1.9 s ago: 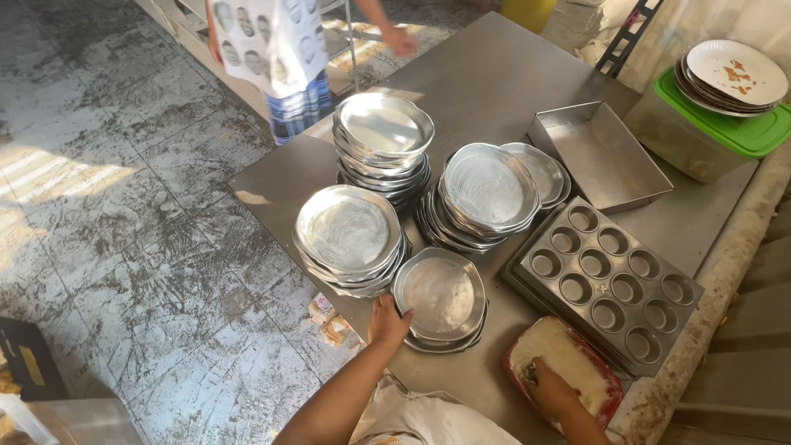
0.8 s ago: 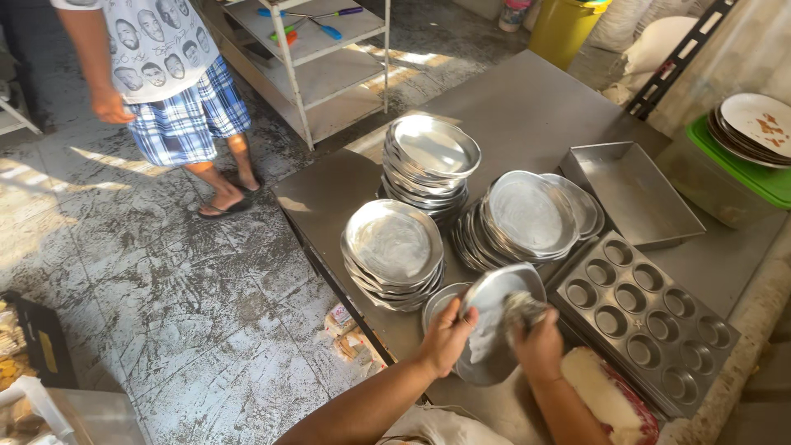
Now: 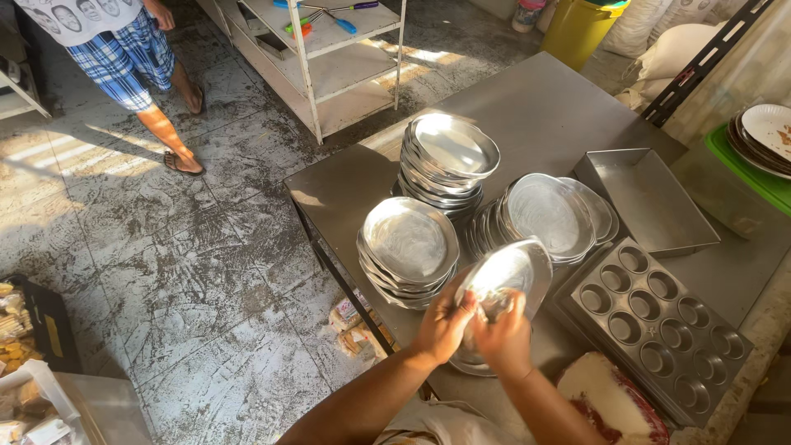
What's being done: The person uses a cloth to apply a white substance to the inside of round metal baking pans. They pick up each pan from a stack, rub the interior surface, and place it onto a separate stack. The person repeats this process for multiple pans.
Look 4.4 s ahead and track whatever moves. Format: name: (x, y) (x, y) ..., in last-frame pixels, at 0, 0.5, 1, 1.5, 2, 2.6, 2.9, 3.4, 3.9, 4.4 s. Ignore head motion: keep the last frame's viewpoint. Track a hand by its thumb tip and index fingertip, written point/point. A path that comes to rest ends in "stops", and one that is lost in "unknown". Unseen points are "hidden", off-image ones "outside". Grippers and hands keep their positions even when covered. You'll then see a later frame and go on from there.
greasy cloth: (494, 305) (506, 281) (467, 293) (492, 283) (455, 351) (481, 276) (449, 357) (492, 284) (482, 281) (487, 323)
round metal pan: (504, 294) (477, 302) (442, 286) (466, 299) (448, 268) (466, 286) (459, 282) (461, 293) (462, 311) (391, 263)
left hand: (476, 296)/(484, 268) (461, 306)/(459, 275) (418, 304)/(422, 278) (446, 309)/(447, 282) (437, 297)/(437, 271) (454, 306)/(452, 274) (433, 289)/(435, 265) (441, 299)/(440, 272) (445, 311)/(443, 284) (353, 253)/(347, 245)
right hand: (488, 302)/(516, 282) (489, 288)/(517, 275) (458, 298)/(478, 286) (473, 284)/(497, 277) (438, 310)/(454, 297) (466, 279)/(482, 264) (430, 335)/(433, 305) (481, 275)/(505, 270) (467, 279)/(492, 266) (474, 322)/(491, 308)

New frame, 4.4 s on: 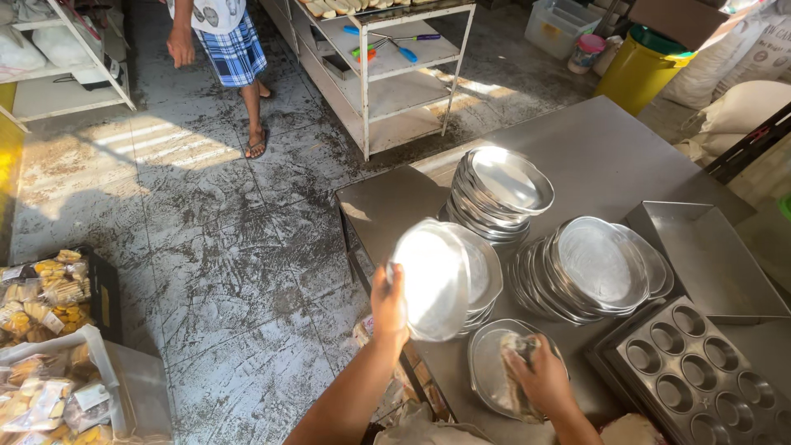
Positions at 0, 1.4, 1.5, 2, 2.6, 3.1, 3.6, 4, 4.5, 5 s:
greasy cloth: (522, 356) outside outside outside (620, 425) (593, 346) (514, 344) (521, 342) (515, 362) (576, 329)
round metal pan: (431, 281) (458, 261) stops
round metal pan: (509, 367) (509, 367) (509, 367) (511, 369) (539, 394) (548, 375) (502, 314) (520, 330) (523, 320) (555, 349)
left hand: (396, 266)/(389, 256) (451, 288)/(441, 265) (472, 339)/(475, 329) (478, 375)/(467, 372) (516, 370)/(512, 353) (526, 361)/(529, 332) (477, 317)/(485, 283) (498, 333)/(505, 299) (503, 325)/(506, 293) (537, 352)/(539, 318)
right hand: (509, 353)/(528, 341) (605, 441)/(615, 440) (615, 436)/(623, 436) outside (614, 419)/(634, 408) (578, 347)/(612, 348) (501, 344)/(530, 346) (515, 335)/(548, 328) (515, 359)/(538, 343) (560, 332)/(596, 330)

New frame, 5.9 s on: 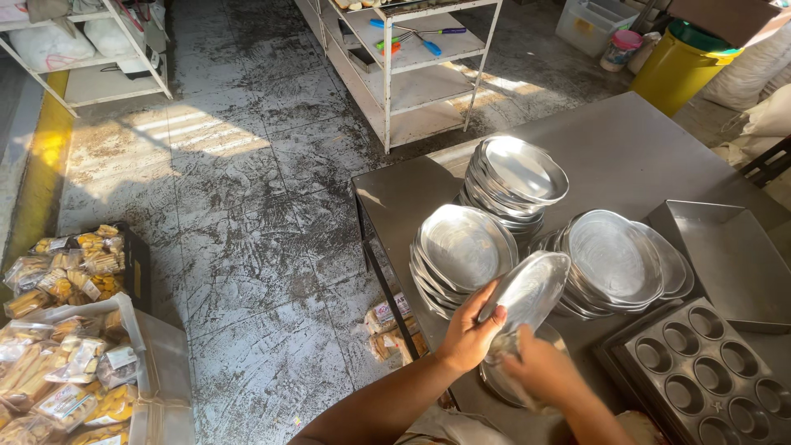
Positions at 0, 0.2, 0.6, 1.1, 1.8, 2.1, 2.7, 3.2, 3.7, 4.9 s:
greasy cloth: (509, 350) (571, 294) (565, 295) (580, 288) (537, 278) (509, 309) (602, 435) outside outside (588, 359)
round metal pan: (526, 300) (537, 321) (538, 315) (543, 320) (528, 290) (464, 256) (455, 242) stops
round metal pan: (522, 368) (522, 368) (522, 368) (522, 368) (522, 368) (522, 368) (522, 368) (522, 368) (567, 358) (651, 347)
left hand: (507, 310)/(503, 279) (522, 326)/(521, 291) (520, 318)/(518, 283) (530, 324)/(523, 286) (504, 299)/(506, 271) (424, 241)/(417, 229) (425, 231)/(408, 216) (490, 349)/(481, 332) (497, 369)/(485, 349) (578, 348)/(586, 327)
right hand: (504, 351)/(526, 337) (553, 297)/(589, 298) (546, 297)/(584, 295) (566, 283)/(603, 283) (522, 281)/(559, 278) (501, 312)/(521, 300) (601, 419)/(614, 425) outside outside (570, 360)/(593, 362)

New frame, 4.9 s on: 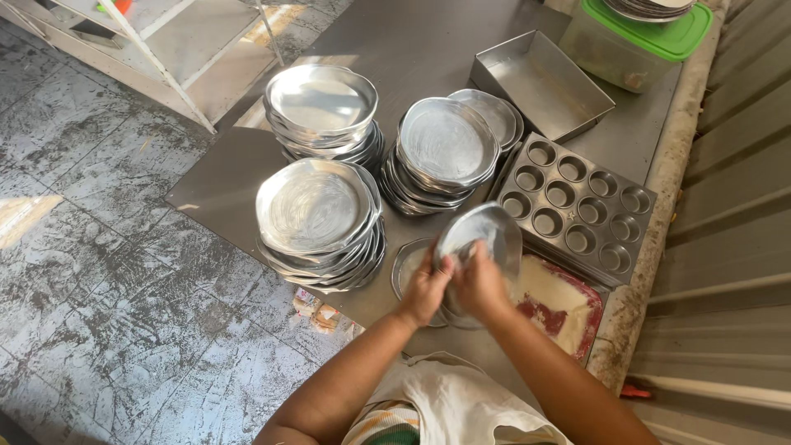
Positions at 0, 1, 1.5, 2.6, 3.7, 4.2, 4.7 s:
greasy cloth: (467, 257) (484, 239) (450, 323) (528, 317) (544, 280) (560, 276) (526, 234)
round metal pan: (480, 257) (491, 244) (474, 235) (447, 257) (484, 238) stops
round metal pan: (420, 279) (420, 279) (420, 279) hidden (453, 293) (416, 310) (494, 259)
left hand: (450, 260)/(450, 234) (456, 255)/(459, 228) (441, 252)/(442, 225) (400, 257)/(403, 256) (415, 293)/(407, 284) (380, 298)/(381, 290) (468, 264)/(469, 239)
right hand: (455, 267)/(473, 256) (471, 237)/(499, 227) (432, 288)/(444, 277) (529, 299)/(528, 292) (532, 279)/(557, 272) (552, 267)/(573, 258) (509, 242)/(538, 227)

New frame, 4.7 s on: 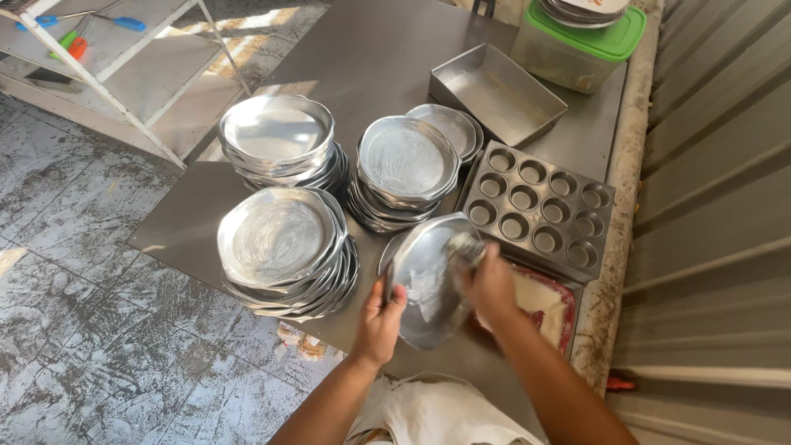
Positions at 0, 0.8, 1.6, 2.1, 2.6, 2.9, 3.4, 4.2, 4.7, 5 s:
greasy cloth: (465, 251) (436, 279) (417, 308) (432, 260) (436, 341) (512, 320) (525, 316) (517, 320) stops
round metal pan: (433, 279) (443, 265) (431, 256) (445, 257) (421, 273) (422, 279) stops
left hand: (405, 287)/(406, 262) (408, 277)/(413, 255) (397, 270)/(400, 251) (421, 270)/(424, 253) (392, 269)/(396, 267) (390, 272)/(387, 270) (393, 282)/(368, 274) (208, 310)/(219, 307) (161, 241)/(189, 241) (162, 242)/(196, 249)
right hand: (450, 260)/(476, 243) (429, 273)/(455, 257) (405, 314)/(424, 292) (424, 261)/(447, 244) (420, 322)/(431, 314) (504, 302)/(522, 291) (521, 304)/(541, 301) (432, 318)/(437, 310) (340, 281)/(346, 268) (327, 241)/(343, 232)

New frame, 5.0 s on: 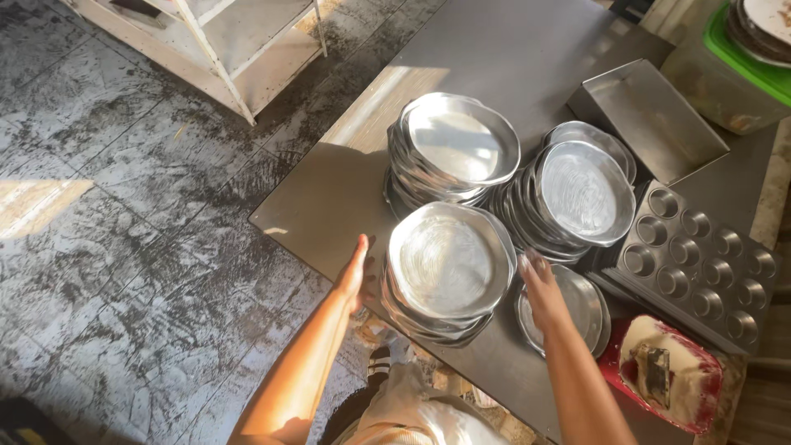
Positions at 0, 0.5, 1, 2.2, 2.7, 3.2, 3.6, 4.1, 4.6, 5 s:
round metal pan: (449, 260) (445, 265) (453, 270) (470, 262) (475, 263) (484, 259) (486, 253) (481, 254) (477, 254) (472, 232)
stack of round metal pans: (446, 273) (446, 273) (454, 276) (467, 272) (474, 274) (480, 270) (481, 264) (476, 264) (472, 265) (466, 244)
stack of round metal pans: (452, 153) (452, 153) (452, 153) (452, 153) (449, 152) (422, 158) (382, 175) (355, 194) stops
left hand: (362, 238)/(370, 242) (388, 256)/(391, 241) (395, 257)/(396, 246) (394, 227)/(398, 237) (393, 194)/(386, 188) (372, 205)/(357, 189) (336, 224)/(326, 209) (316, 241)/(308, 233) (418, 305)/(434, 309) (439, 281)/(438, 266)
right hand: (528, 264)/(532, 253) (499, 264)/(508, 251) (507, 271)/(509, 260) (512, 287)/(525, 273) (516, 292)/(530, 277) (525, 288)/(540, 275) (524, 285)/(532, 277) (516, 284)/(514, 286) (514, 284)/(507, 285) (507, 262)/(494, 266)

